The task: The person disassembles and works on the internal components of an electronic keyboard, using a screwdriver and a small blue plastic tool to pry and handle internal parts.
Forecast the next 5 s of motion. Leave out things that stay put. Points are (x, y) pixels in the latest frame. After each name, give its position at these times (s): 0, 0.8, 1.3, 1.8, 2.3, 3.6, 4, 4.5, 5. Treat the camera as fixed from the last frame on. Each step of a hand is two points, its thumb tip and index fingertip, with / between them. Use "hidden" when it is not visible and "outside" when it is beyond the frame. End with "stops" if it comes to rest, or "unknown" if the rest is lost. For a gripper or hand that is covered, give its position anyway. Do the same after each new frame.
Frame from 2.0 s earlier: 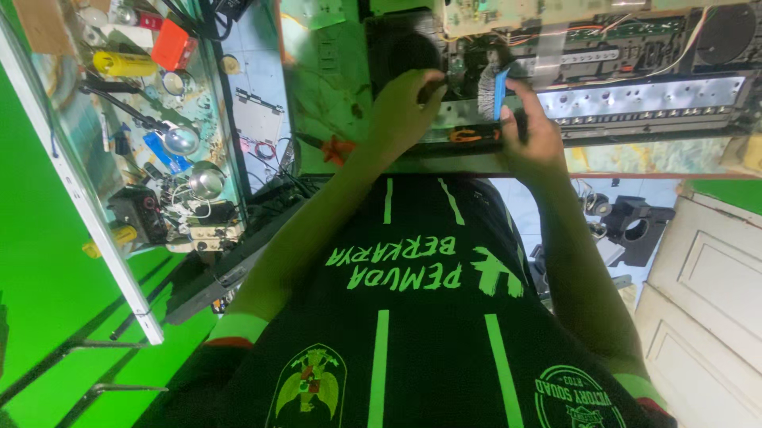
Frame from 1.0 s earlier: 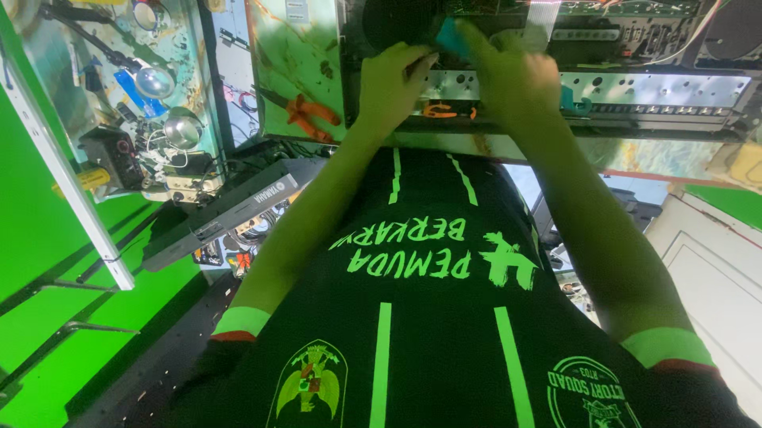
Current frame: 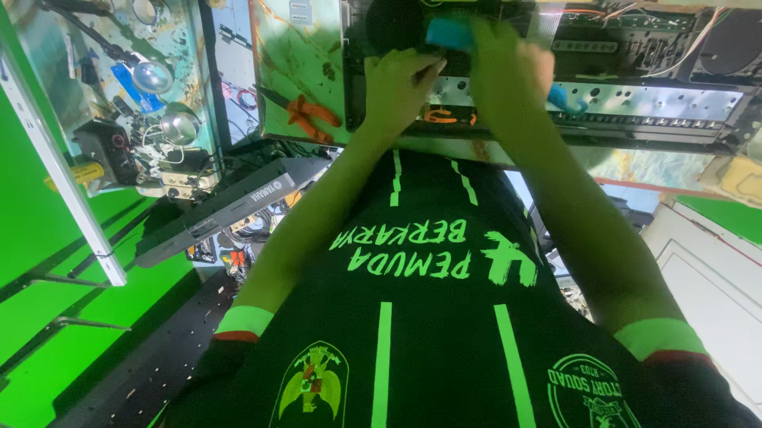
blue long-handled cleaning brush: (498, 59) (522, 68) (503, 79) (487, 55) (499, 53) (496, 77) (493, 77) (504, 64) (476, 84)
left hand: (440, 66)/(437, 63) (443, 61)/(439, 55) (433, 52)/(428, 48) (418, 50)/(415, 42) (424, 57)/(420, 53) (442, 57)/(433, 55) (435, 58)/(428, 57) (426, 56)/(418, 54) (418, 50)/(412, 45)
right hand: (483, 55)/(492, 49) (515, 57)/(529, 46) (490, 78)/(500, 53) (467, 56)/(471, 25) (479, 57)/(482, 19) (481, 74)/(487, 75) (486, 77)/(491, 87) (494, 64)/(495, 81) (477, 99)/(478, 59)

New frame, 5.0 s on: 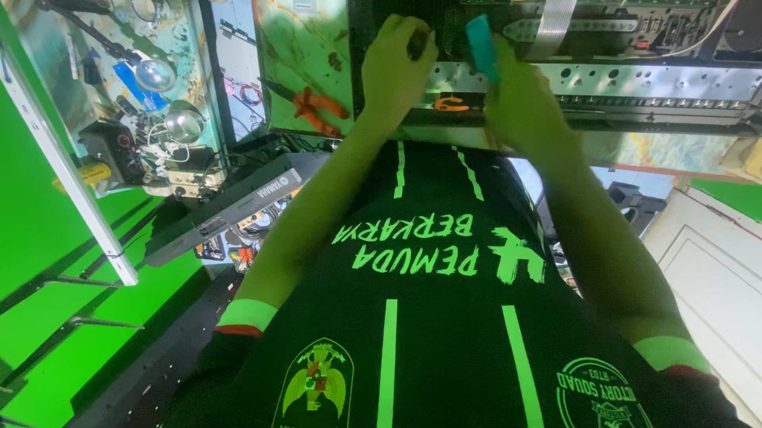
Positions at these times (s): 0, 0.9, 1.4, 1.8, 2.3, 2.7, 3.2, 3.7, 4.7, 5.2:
blue long-handled cleaning brush: (491, 71) (486, 74) (528, 75) (489, 71) (478, 53) (479, 43) (470, 48) (492, 50) (484, 49) (479, 52)
left hand: (431, 36)/(424, 32) (438, 40)/(433, 31) (441, 29)/(438, 12) (442, 30)/(437, 6) (440, 33)/(435, 12) (439, 27)/(434, 7) (430, 19)/(428, 4) (433, 19)/(433, 6) (427, 19)/(429, 10) (424, 19)/(423, 7)
right hand: (492, 87)/(493, 46) (487, 82)/(481, 64) (517, 65)/(510, 39) (499, 65)/(492, 49) (482, 62)/(466, 24) (484, 92)/(464, 25) (477, 62)/(452, 23) (496, 42)/(470, 37) (472, 56)/(469, 38) (485, 36)/(473, 27)

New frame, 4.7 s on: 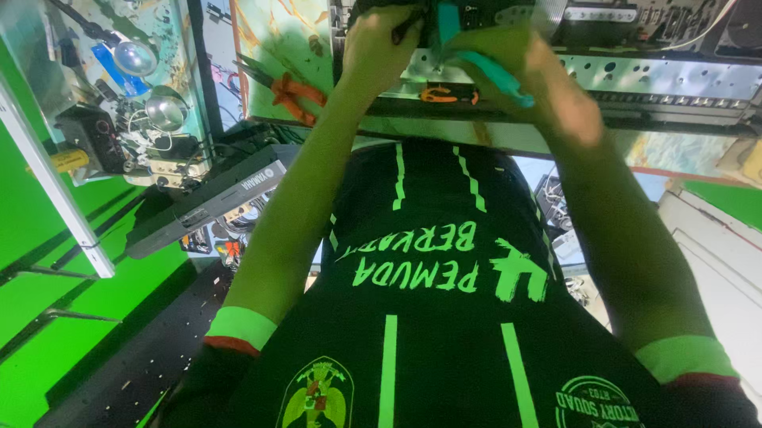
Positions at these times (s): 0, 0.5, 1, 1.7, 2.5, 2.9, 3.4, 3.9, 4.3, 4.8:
blue long-handled cleaning brush: (473, 57) (466, 61) (480, 44) (465, 68) (478, 69) (463, 75) (449, 82) (462, 73) (460, 75) (529, 109)
left hand: (414, 24)/(416, 15) (411, 25)/(410, 11) (414, 22)/(415, 11) (415, 21)/(412, 17) (414, 23)/(407, 26) (412, 22)/(406, 14) (411, 21)/(405, 27) (411, 24)/(407, 13) (412, 24)/(404, 18) (410, 25)/(409, 20)
right hand: (459, 65)/(457, 45) (473, 46)/(461, 35) (469, 38)/(461, 40) (473, 82)/(466, 49) (460, 81)/(451, 48) (457, 73)/(444, 45) (447, 67)/(435, 46) (447, 72)/(437, 41) (458, 72)/(444, 44) (506, 103)/(502, 91)

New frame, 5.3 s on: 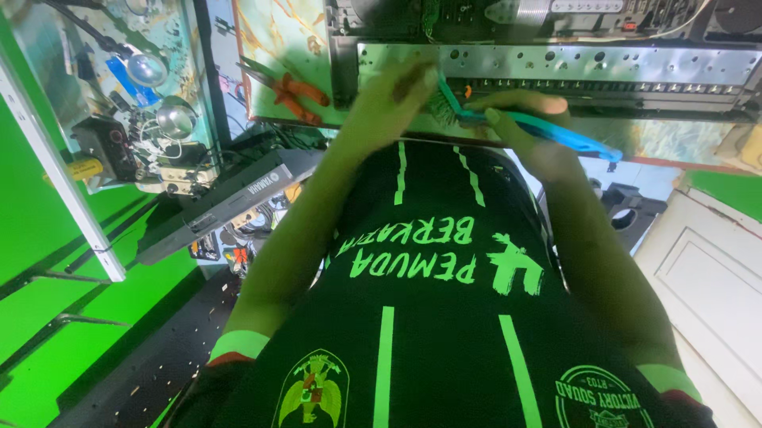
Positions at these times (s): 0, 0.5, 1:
blue long-handled cleaning brush: (519, 119) (534, 78) (546, 50)
left hand: (428, 85)/(428, 66) (447, 95)/(446, 61) (463, 48)/(458, 10)
right hand: (490, 114)/(480, 106) (586, 72)/(585, 63) (595, 71)/(596, 59)

